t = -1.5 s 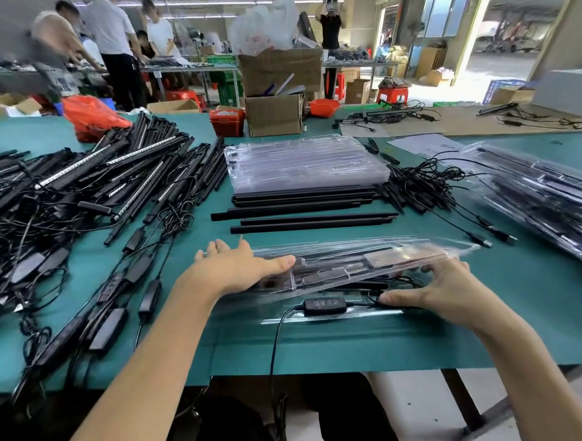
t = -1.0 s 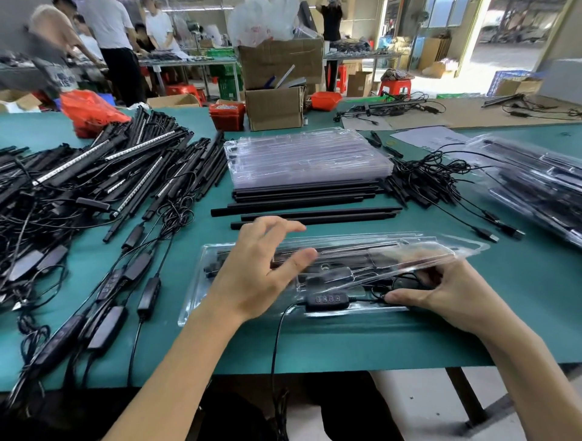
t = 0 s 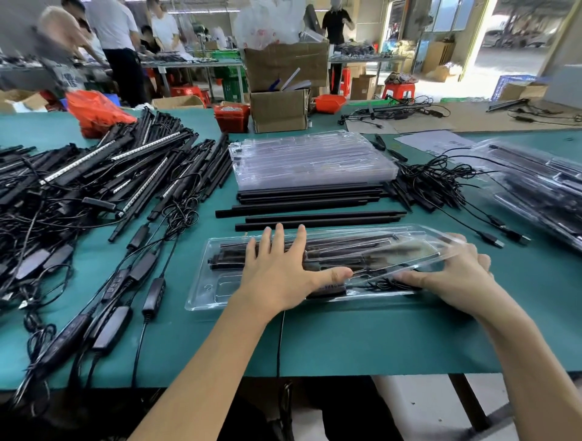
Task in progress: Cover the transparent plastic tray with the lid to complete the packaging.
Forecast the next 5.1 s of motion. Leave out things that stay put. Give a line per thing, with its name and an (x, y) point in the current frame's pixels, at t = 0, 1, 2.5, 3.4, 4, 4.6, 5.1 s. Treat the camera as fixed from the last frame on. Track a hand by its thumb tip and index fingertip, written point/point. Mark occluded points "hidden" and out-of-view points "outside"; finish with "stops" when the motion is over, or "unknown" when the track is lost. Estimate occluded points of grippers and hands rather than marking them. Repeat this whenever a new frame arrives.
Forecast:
left hand: (348, 271)/(302, 223) (348, 283)/(304, 222) (346, 273)/(299, 216) (340, 266)/(305, 226) (327, 275)/(287, 224) (327, 272)/(295, 227) (328, 274)/(297, 228)
right hand: (388, 274)/(415, 244) (422, 258)/(444, 282) (426, 264)/(431, 263) (392, 224)/(390, 223) (346, 241)/(349, 229) (320, 270)/(329, 229) (326, 272)/(333, 220)

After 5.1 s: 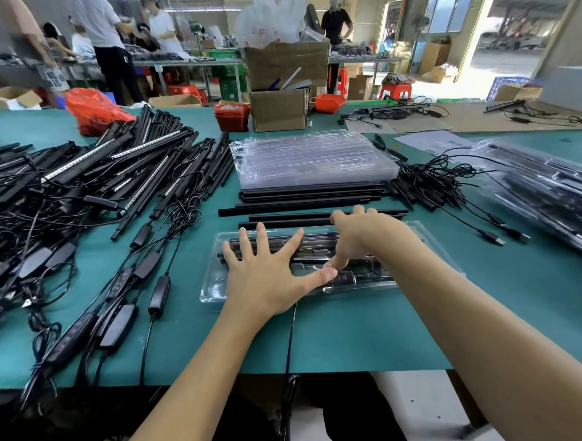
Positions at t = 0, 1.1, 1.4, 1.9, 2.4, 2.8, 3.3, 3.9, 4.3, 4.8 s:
clear plastic tray packed with black lights: (327, 262) (322, 258) (353, 252) stops
coiled black USB cable: (289, 400) (266, 377) (278, 344) (226, 280) (240, 276) (241, 280) (238, 274) (234, 276) (246, 247) (234, 270)
left hand: (333, 271)/(301, 226) (281, 295)/(261, 304) (327, 305)/(316, 309) (207, 275)/(205, 285) (271, 274)/(263, 250) (270, 283)/(246, 265) (245, 268)/(228, 266) (241, 289)/(236, 275) (238, 241)/(237, 244) (247, 276)/(240, 275)
right hand: (330, 269)/(335, 219) (330, 267)/(330, 221) (362, 259)/(359, 217) stops

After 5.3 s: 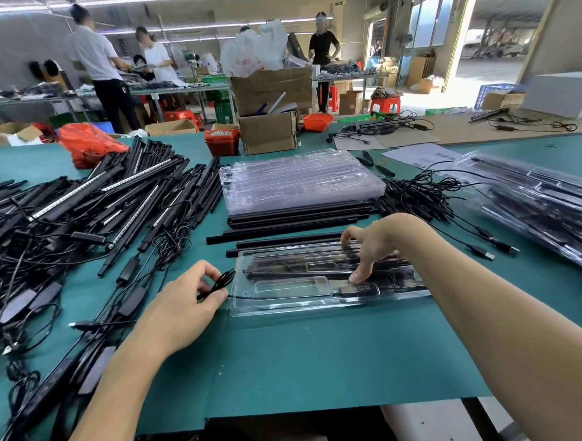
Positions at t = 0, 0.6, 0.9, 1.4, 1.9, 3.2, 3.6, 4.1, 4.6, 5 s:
clear plastic tray packed with black lights: (344, 276) (344, 275) (346, 290) (328, 270) (289, 218) (513, 108) (539, 173) (540, 176) (531, 174) (525, 169)
coiled black USB cable: (218, 284) (442, 138) stops
left hand: (224, 286)/(220, 281) (250, 302)/(260, 291) (236, 284)/(239, 273) (292, 259)/(287, 259) (255, 230)/(262, 232) (266, 255)/(271, 262) (270, 255)/(275, 264) (276, 259)/(279, 268) (279, 260)/(282, 269) (281, 263)/(283, 270)
right hand: (351, 281)/(345, 239) (345, 284)/(350, 249) (331, 269)/(356, 253) (317, 245)/(318, 229) (354, 233)/(336, 240) (534, 129)/(517, 117) (575, 186)/(553, 191) outside (554, 195)/(516, 204) (528, 188)/(510, 191)

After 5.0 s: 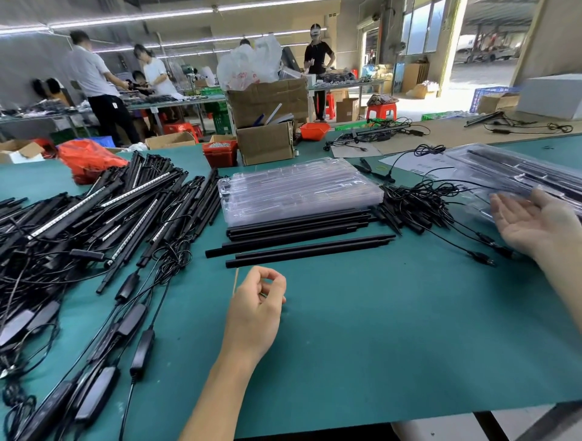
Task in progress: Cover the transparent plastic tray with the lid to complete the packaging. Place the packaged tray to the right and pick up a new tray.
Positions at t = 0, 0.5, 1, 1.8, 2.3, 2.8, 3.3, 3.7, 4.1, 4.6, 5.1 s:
clear plastic clamshell tray: hidden hidden hidden (298, 185) (286, 202) (405, 265) (347, 322) (325, 343) (336, 336) (327, 325) (322, 323)
left hand: (279, 275)/(281, 283) (284, 279)/(286, 281) (287, 282)/(287, 284) (258, 250)/(242, 259) (253, 239)/(258, 235) (276, 347)/(274, 345) (248, 265)/(232, 259) (228, 308)/(210, 262) (285, 301)/(248, 268) (280, 277)/(250, 259) (262, 253)/(259, 241)
right hand: (525, 192)/(507, 196) (378, 219)/(375, 234) (444, 205)/(439, 214) (371, 255)/(376, 248) (371, 255)/(376, 249) unknown

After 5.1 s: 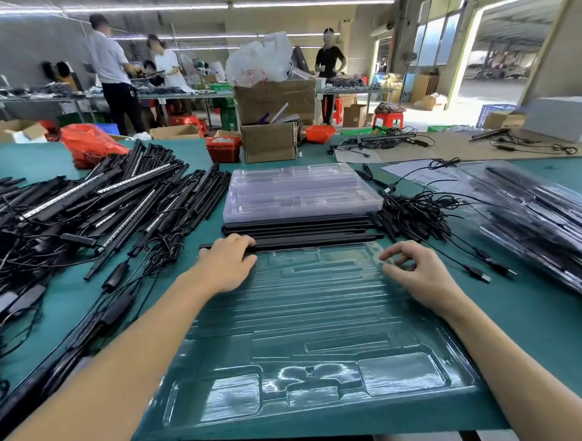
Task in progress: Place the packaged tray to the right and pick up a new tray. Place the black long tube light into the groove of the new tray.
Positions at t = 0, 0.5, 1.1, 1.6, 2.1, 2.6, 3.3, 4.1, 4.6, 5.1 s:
long black tube: (305, 240) (298, 231) (299, 292) (300, 311) stops
short black pointed stake: hidden hidden hidden hidden hidden hidden hidden hidden (350, 318) (346, 341)
left hand: (255, 252)/(254, 239) (244, 242)/(248, 245) (236, 318)/(242, 301) (237, 325)/(247, 307) (239, 312)/(235, 301) (236, 314)/(238, 288) stops
right hand: (381, 268)/(381, 263) (382, 268)/(380, 264) (381, 268)/(380, 263) (376, 263)/(384, 262) (383, 256)/(385, 260) (420, 241)/(416, 237) (395, 243)/(397, 242) (408, 206)/(410, 211) (304, 319)/(300, 310) (313, 290)/(318, 295)

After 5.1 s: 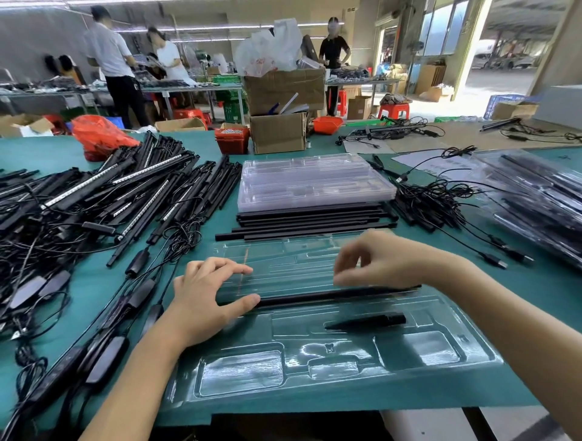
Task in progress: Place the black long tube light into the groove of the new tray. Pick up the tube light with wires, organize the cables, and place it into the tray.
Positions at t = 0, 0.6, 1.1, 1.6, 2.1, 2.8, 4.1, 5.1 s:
black tube light with wires: hidden hidden hidden (202, 194) (202, 194) (202, 195) (198, 109) outside
left hand: (262, 296)/(255, 272) (255, 298)/(257, 273) (225, 263)/(232, 257) (217, 233)/(209, 239) (235, 220)/(206, 217) (222, 217)/(208, 225) (202, 159)/(212, 180) (269, 100)/(295, 101)
right hand: (333, 275)/(337, 280) (434, 221)/(415, 218) (425, 220)/(412, 223) (424, 219)/(412, 221) (424, 219)/(412, 221) (426, 218)/(413, 222) (429, 215)/(415, 222) (410, 221)/(402, 228)

